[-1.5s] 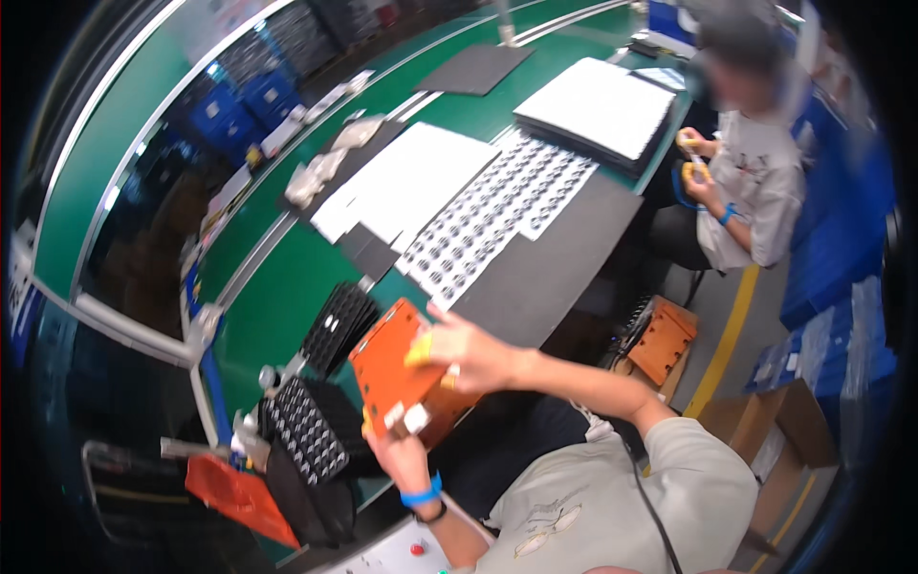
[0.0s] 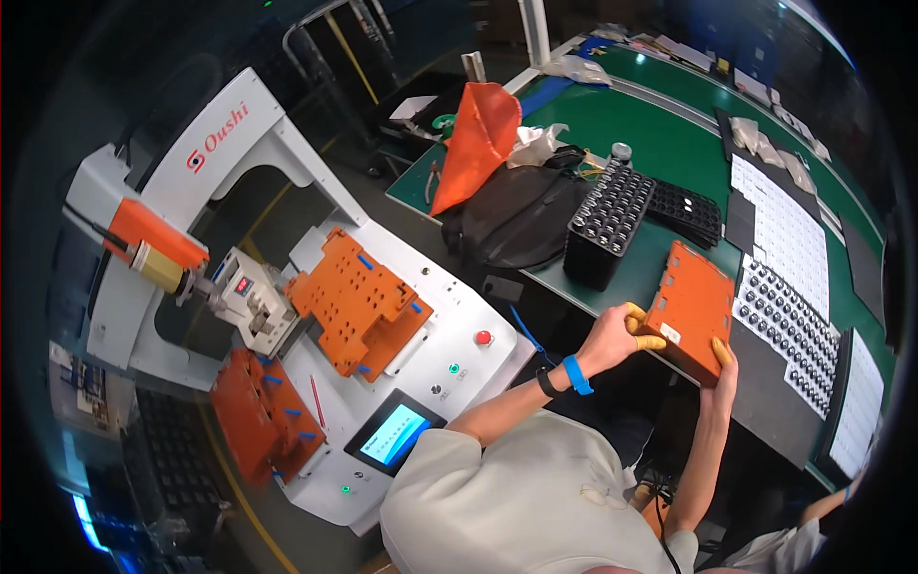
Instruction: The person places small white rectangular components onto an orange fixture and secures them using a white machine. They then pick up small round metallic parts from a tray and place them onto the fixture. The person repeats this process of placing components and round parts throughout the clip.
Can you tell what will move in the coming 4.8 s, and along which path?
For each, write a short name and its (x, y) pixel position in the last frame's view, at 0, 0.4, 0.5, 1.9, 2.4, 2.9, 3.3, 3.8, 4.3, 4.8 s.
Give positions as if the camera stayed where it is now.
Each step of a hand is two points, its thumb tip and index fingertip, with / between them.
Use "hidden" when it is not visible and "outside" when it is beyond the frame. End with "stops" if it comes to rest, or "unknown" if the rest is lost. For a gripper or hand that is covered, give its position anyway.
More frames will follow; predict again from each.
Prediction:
orange hinged fixture: (690, 311) (687, 311) (660, 303) (339, 288) (348, 268) stops
left hand: (661, 347)/(643, 326) (619, 399)/(600, 369) (583, 401)/(561, 380) (344, 360)/(332, 360) (343, 358)/(322, 354) (308, 400)/(297, 394) (246, 458)/(276, 446) (291, 302)/(307, 309) (335, 262)/(342, 268) (348, 270)/(349, 260)
right hand: (721, 343)/(716, 330) (724, 398)/(732, 353) (703, 405)/(717, 347) (380, 264)/(381, 260) (466, 401)/(453, 369) (472, 399)/(454, 384) (478, 353)/(479, 343) (467, 369)/(466, 360) (486, 374)/(477, 363) (536, 411)/(524, 397)

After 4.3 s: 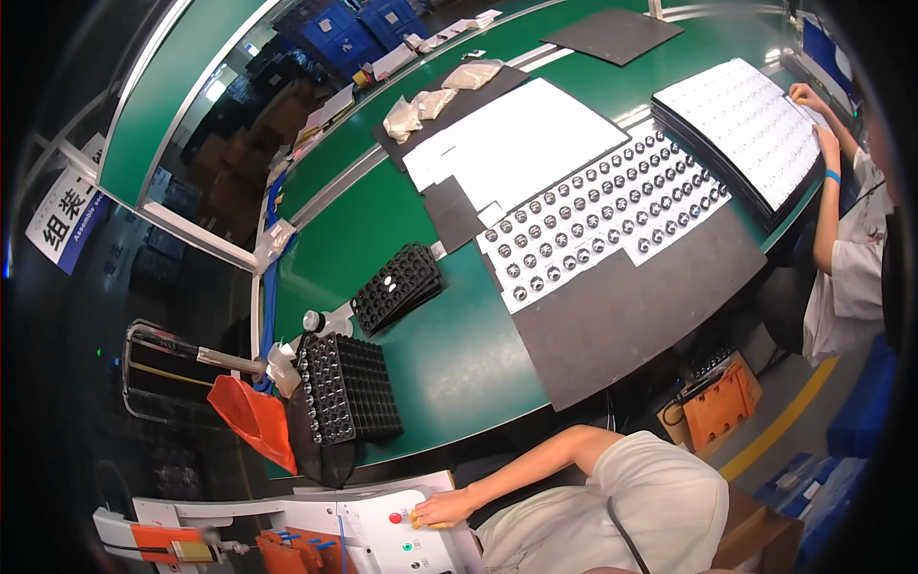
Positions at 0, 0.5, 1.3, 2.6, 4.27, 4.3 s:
orange hinged fixture: hidden hidden (435, 417) (461, 396) (437, 373) (435, 367)
left hand: (288, 551)/(301, 545) (283, 563)/(285, 551) (416, 480)/(417, 452) (462, 459)/(447, 442) (482, 435)/(441, 419) (482, 434)/(441, 419)
right hand: (433, 526)/(418, 527) (449, 547)/(431, 548) (467, 449)/(456, 422) (512, 449)/(506, 421) (407, 339)/(403, 310) (404, 316)/(403, 294)

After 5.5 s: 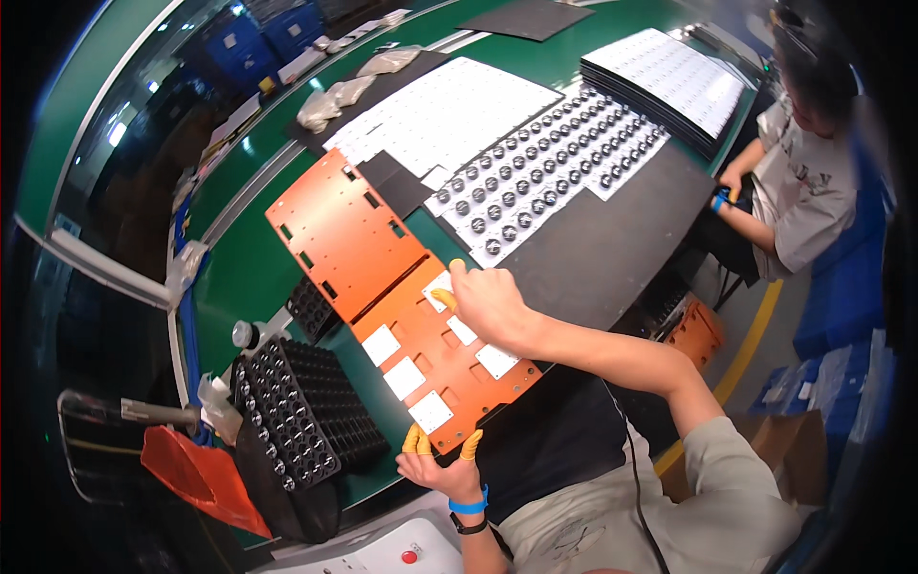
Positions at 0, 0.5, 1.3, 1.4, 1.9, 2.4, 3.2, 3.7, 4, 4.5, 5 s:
white square board with round lens: (439, 291) hidden hidden hidden hidden hidden (617, 232) (617, 216) (604, 199) (592, 192) hidden
white square board with round lens: (462, 329) (462, 329) (462, 329) (462, 329) (462, 329) (462, 329) (462, 329) (462, 329) (462, 329) (462, 329) (567, 222)
right hand: (452, 294)/(465, 283) (476, 283)/(481, 271) (586, 209)/(592, 206) (585, 207)/(591, 204) (576, 194)/(582, 191) (585, 203)/(589, 200) (607, 239)/(611, 215) (622, 214)/(627, 204) (611, 203)/(607, 189) (601, 197)/(596, 188) (579, 226)/(587, 212)

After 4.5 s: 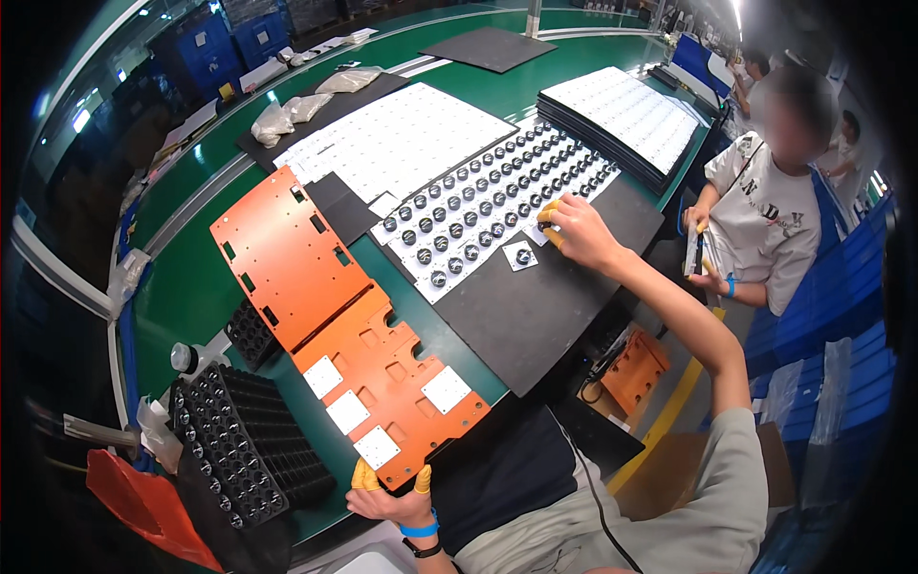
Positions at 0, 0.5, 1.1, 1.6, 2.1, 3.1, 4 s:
white square board with round lens: (542, 227) hidden hidden (528, 243) stops
white square board with round lens: (521, 255) (523, 256) (531, 238) (516, 248) stops
white square board with round lens: (446, 389) (446, 389) (446, 389) (446, 389) (448, 388) (520, 290) (518, 249)
right hand: (551, 232)/(547, 222) (528, 260)/(537, 246) (543, 244)/(533, 234) (472, 347)/(483, 335) (450, 382)/(472, 375) (526, 290)/(531, 275) (523, 253)/(523, 233)

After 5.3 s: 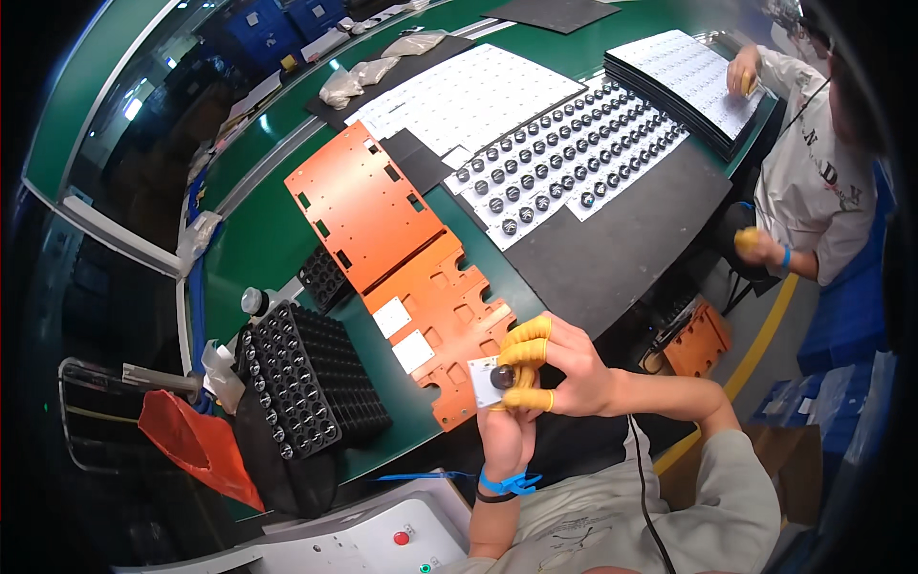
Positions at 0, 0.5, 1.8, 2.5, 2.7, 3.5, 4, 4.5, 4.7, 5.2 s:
white square board with round lens: (493, 380) (579, 225) (571, 214) (576, 218) (576, 218) hidden hidden hidden hidden hidden
white square board with round lens: (413, 352) (413, 352) (413, 352) (507, 384) (530, 360) (475, 372) (488, 354) (546, 244) (541, 239) (541, 236)
white square board with round lens: (392, 317) (392, 317) (392, 317) (513, 305) (529, 282) (558, 225) (557, 225) (557, 225) hidden hidden
left hand: (507, 379)/(513, 359) (431, 368)/(423, 366) (380, 339)/(375, 338) (485, 319)/(501, 316) (514, 303)/(532, 296) (448, 316)/(474, 299) (485, 318)/(505, 293) (502, 335)/(449, 305) (506, 335)/(448, 304) unknown
right hand: (509, 397)/(512, 362) (585, 230)/(586, 213) (577, 216)/(575, 200) (543, 306)/(537, 278) (545, 299)/(542, 274) (559, 232)/(560, 215) (508, 369)/(505, 335) (558, 248)/(553, 232) (551, 243)/(550, 230) (549, 241)/(547, 226)

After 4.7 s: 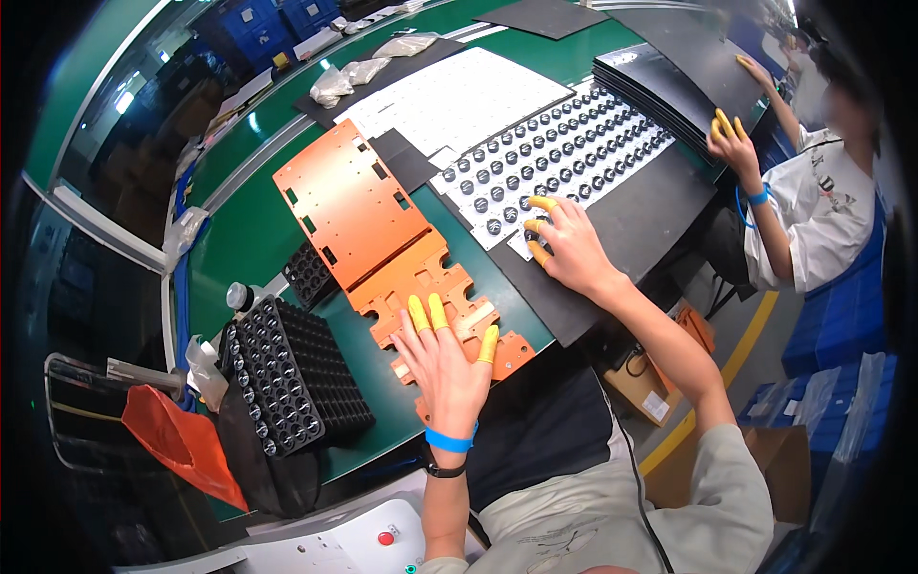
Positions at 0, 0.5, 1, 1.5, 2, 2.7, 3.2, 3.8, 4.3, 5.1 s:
flat white square board: hidden hidden hidden (354, 127) (357, 134) (351, 133) (380, 97) (392, 289) (422, 280) (442, 304)
right hand: (536, 242)/(535, 229) (534, 241)/(533, 225) (447, 180)/(446, 150) (358, 156)/(367, 130) (352, 150)/(359, 141) (348, 155)/(353, 151) (395, 94)/(391, 93) (426, 312)/(415, 300) (438, 270)/(419, 245) (361, 154)/(374, 132)

